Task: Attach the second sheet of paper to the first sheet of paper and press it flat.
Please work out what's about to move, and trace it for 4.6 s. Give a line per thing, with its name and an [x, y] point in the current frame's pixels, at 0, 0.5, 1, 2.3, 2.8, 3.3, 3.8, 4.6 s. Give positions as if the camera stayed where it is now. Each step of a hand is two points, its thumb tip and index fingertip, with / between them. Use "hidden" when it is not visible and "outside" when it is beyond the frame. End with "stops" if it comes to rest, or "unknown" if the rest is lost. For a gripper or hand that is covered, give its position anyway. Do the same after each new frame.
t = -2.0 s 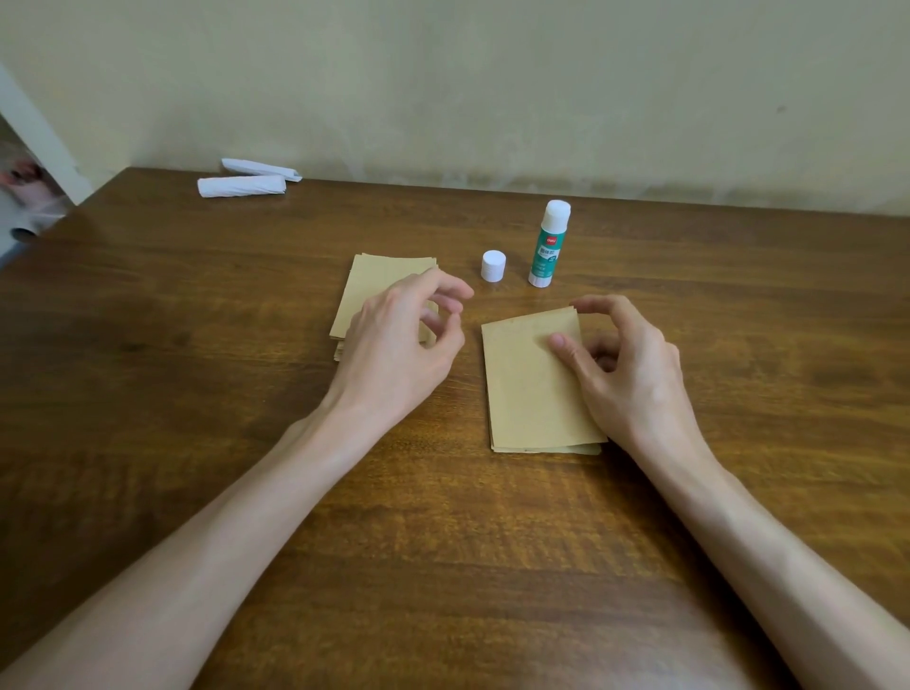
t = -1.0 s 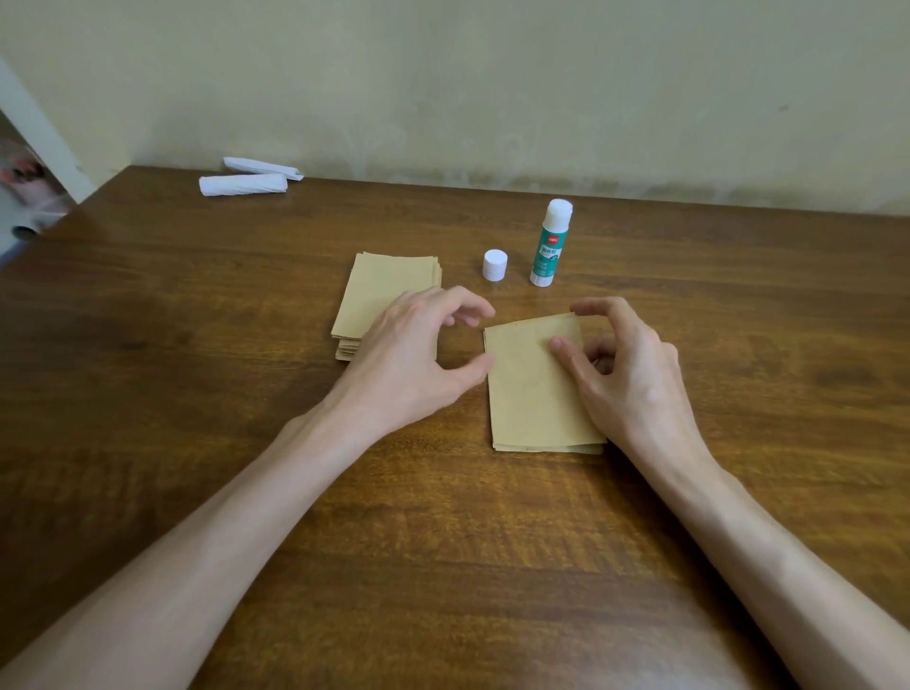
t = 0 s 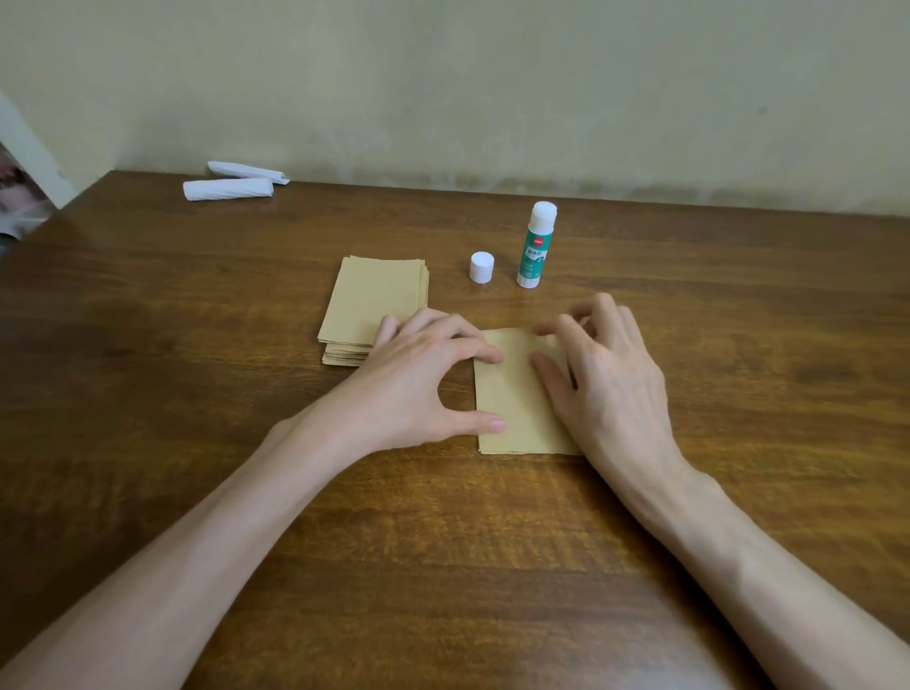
glued brown paper sheets: [530, 391] [525, 395] [511, 399] [541, 406] [539, 342] [533, 377] [521, 378] [519, 373]
left hand: [506, 424]/[507, 356] [520, 447]/[508, 348] [517, 403]/[493, 328] [527, 413]/[490, 289] [526, 334]/[486, 282] [514, 342]/[507, 327] [506, 336]/[508, 332] [501, 334]/[504, 336]
right hand: [545, 357]/[549, 330] [524, 366]/[515, 338] [516, 385]/[500, 322] [539, 366]/[545, 339] [587, 314]/[588, 281] [543, 339]/[538, 343] [528, 341]/[526, 346] [543, 333]/[536, 335]

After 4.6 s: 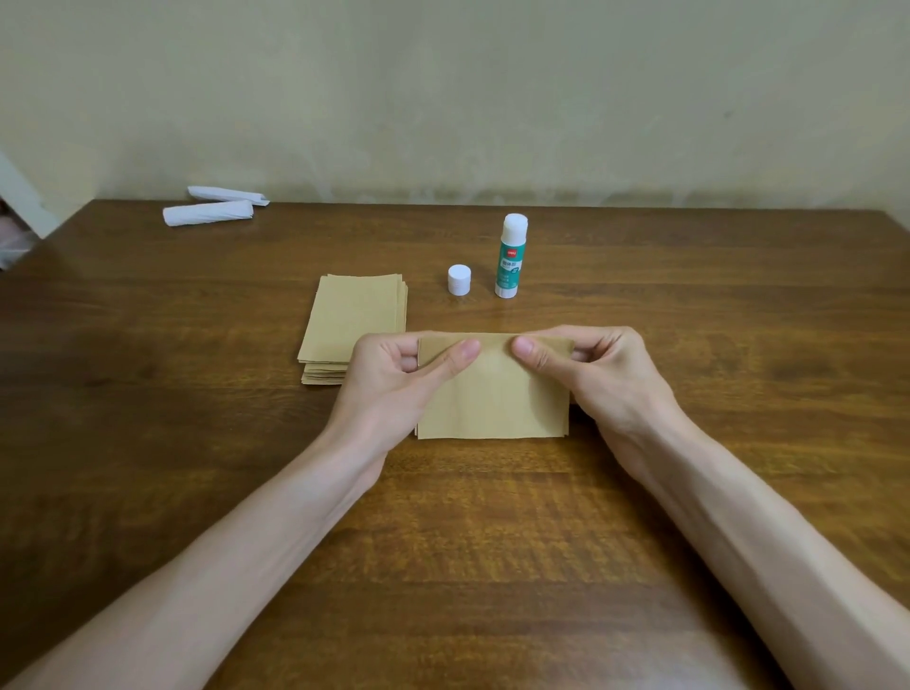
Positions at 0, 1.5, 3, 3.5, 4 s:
left hand: [474, 347]/[477, 349] [481, 355]/[477, 345] [458, 339]/[466, 348] [485, 360]/[477, 344] [474, 341]/[459, 364]
right hand: [515, 344]/[510, 346] [496, 354]/[499, 357] [534, 340]/[535, 363] [503, 347]/[503, 344] [504, 356]/[504, 348]

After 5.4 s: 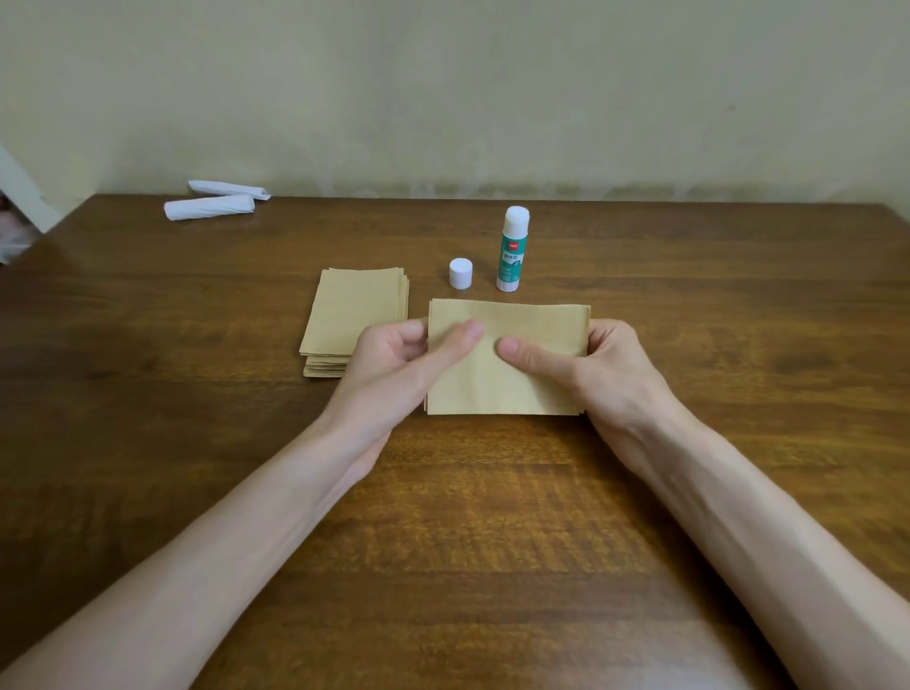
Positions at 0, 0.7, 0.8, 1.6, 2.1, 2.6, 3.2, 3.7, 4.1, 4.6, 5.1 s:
glued brown paper sheets: [508, 359] [489, 355] [485, 354] [487, 353] [490, 355] [498, 346] [499, 340] [478, 333] [488, 340] [503, 339] [491, 333]
left hand: [475, 334]/[482, 334] [471, 352]/[462, 338] [469, 353]/[460, 338] [475, 350]/[470, 342] [486, 364]/[476, 345] [468, 347]/[470, 348] [452, 340]/[466, 341] [479, 354]/[474, 326] [478, 356]/[471, 334] [467, 354]/[472, 344] [456, 344]/[454, 349]
right hand: [504, 348]/[504, 335] [503, 351]/[504, 349] [509, 349]/[507, 347] [526, 335]/[524, 353] [498, 355]/[501, 346] [519, 343]/[517, 330] [539, 334]/[533, 351] [518, 334]/[508, 331] [498, 352]/[500, 347] [519, 348]/[516, 347] [532, 343]/[522, 358]

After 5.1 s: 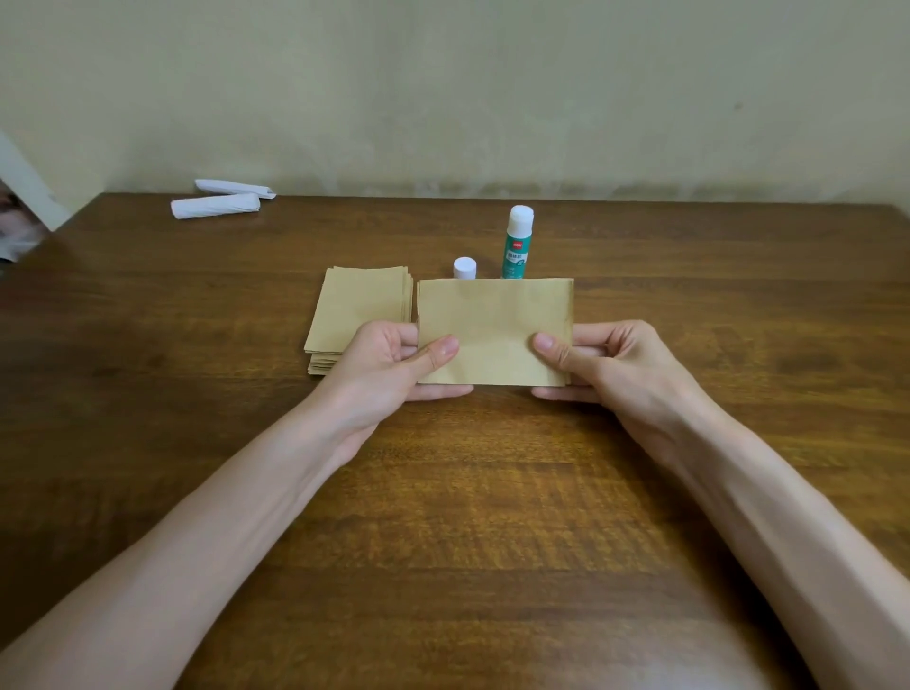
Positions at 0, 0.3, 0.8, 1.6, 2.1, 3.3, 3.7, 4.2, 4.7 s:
glued brown paper sheets: [495, 331] [487, 326] [497, 330] [485, 320] [513, 322] [481, 311] [506, 308] stops
left hand: [459, 343]/[457, 348] [482, 354]/[475, 333] [481, 356]/[471, 343] [463, 341]/[454, 333] [471, 335]/[477, 328] [466, 334]/[454, 331] [482, 345]/[479, 345] [480, 348]/[479, 351] [465, 333]/[477, 345]
right hand: [536, 341]/[525, 356] [531, 334]/[518, 344] [512, 346]/[513, 341] [533, 341]/[522, 350] [511, 340]/[515, 336] [531, 338]/[526, 344] [504, 346]/[508, 342] [509, 350]/[514, 342] [536, 340]/[527, 339]

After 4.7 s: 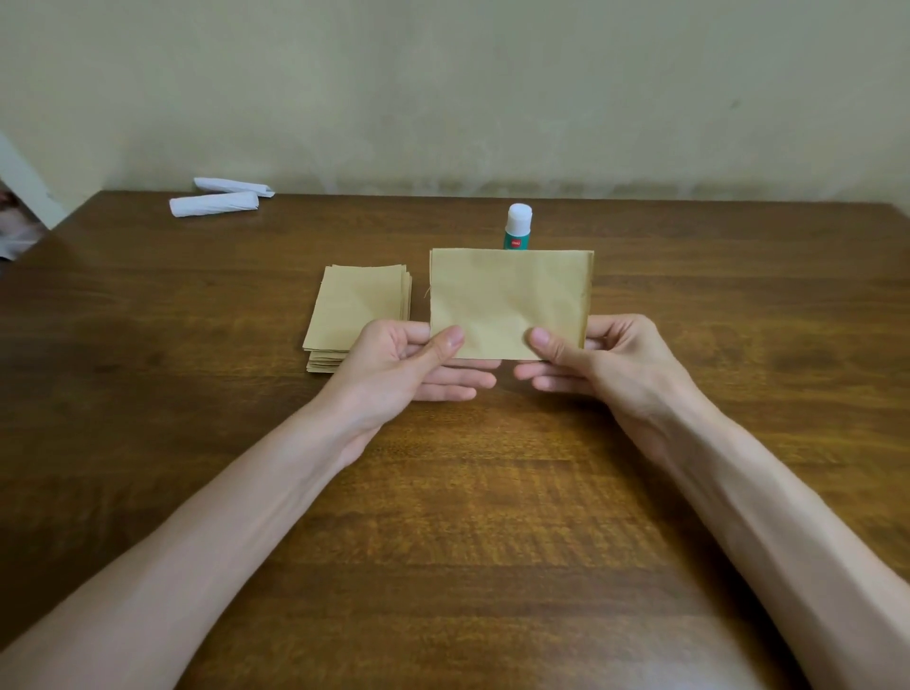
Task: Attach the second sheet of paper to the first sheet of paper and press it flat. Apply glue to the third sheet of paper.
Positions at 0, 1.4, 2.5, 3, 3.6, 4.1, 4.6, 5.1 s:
glued brown paper sheets: [510, 304] [487, 307] [632, 264] [638, 275] stops
single brown paper sheet: [355, 306] [355, 306] [355, 306] [355, 306] [355, 306] [356, 304] [392, 301] [525, 382]
left hand: [463, 330]/[475, 342] [470, 345]/[463, 329] [483, 345]/[492, 329] [474, 340]/[487, 324] [341, 270]/[349, 251] [341, 298]/[334, 269] [331, 282]/[332, 257] [487, 390]/[492, 352]
right hand: [534, 337]/[526, 336] [546, 322]/[544, 322] [654, 270]/[679, 252] [627, 287]/[662, 258] [432, 319]/[446, 321] [376, 315]/[414, 327] [435, 304]/[437, 310] [544, 337]/[537, 339]

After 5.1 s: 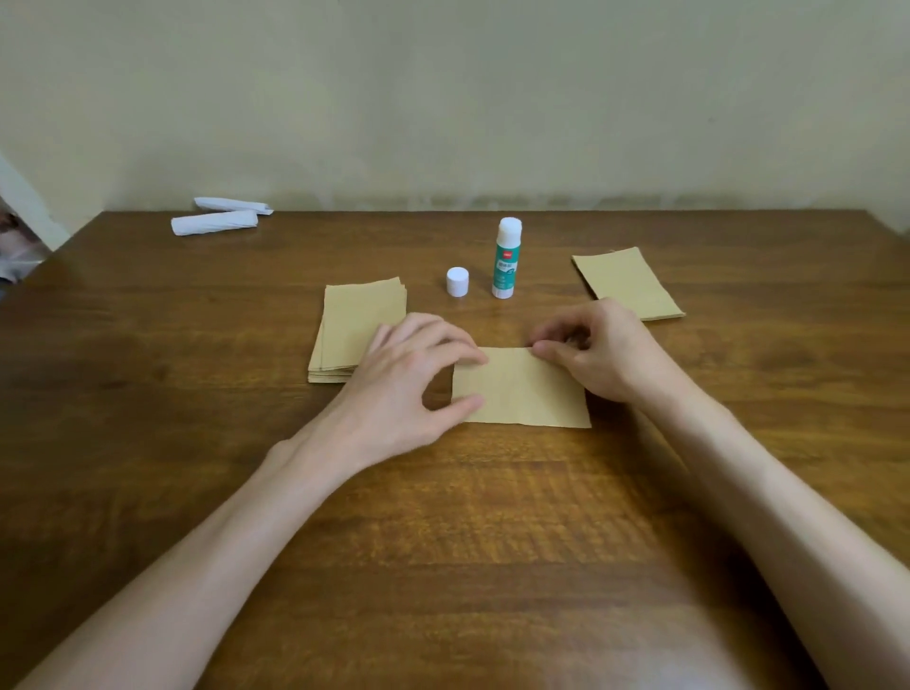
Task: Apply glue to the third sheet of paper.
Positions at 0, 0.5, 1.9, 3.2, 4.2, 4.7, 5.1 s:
green and white glue stick: [506, 258] [506, 258] [484, 351] [476, 330] [481, 346] [479, 352] [475, 329]
left hand: [483, 395]/[488, 359] [484, 376]/[496, 359] [496, 411]/[477, 353] [495, 410]/[458, 337] [496, 411]/[463, 337] [494, 411]/[464, 343] [495, 410]/[458, 336]
right hand: [537, 344]/[530, 346] [506, 287]/[528, 263] [481, 371]/[473, 354] [467, 347]/[476, 318] [471, 364]/[481, 337] [474, 371]/[472, 338] [468, 347]/[474, 314]

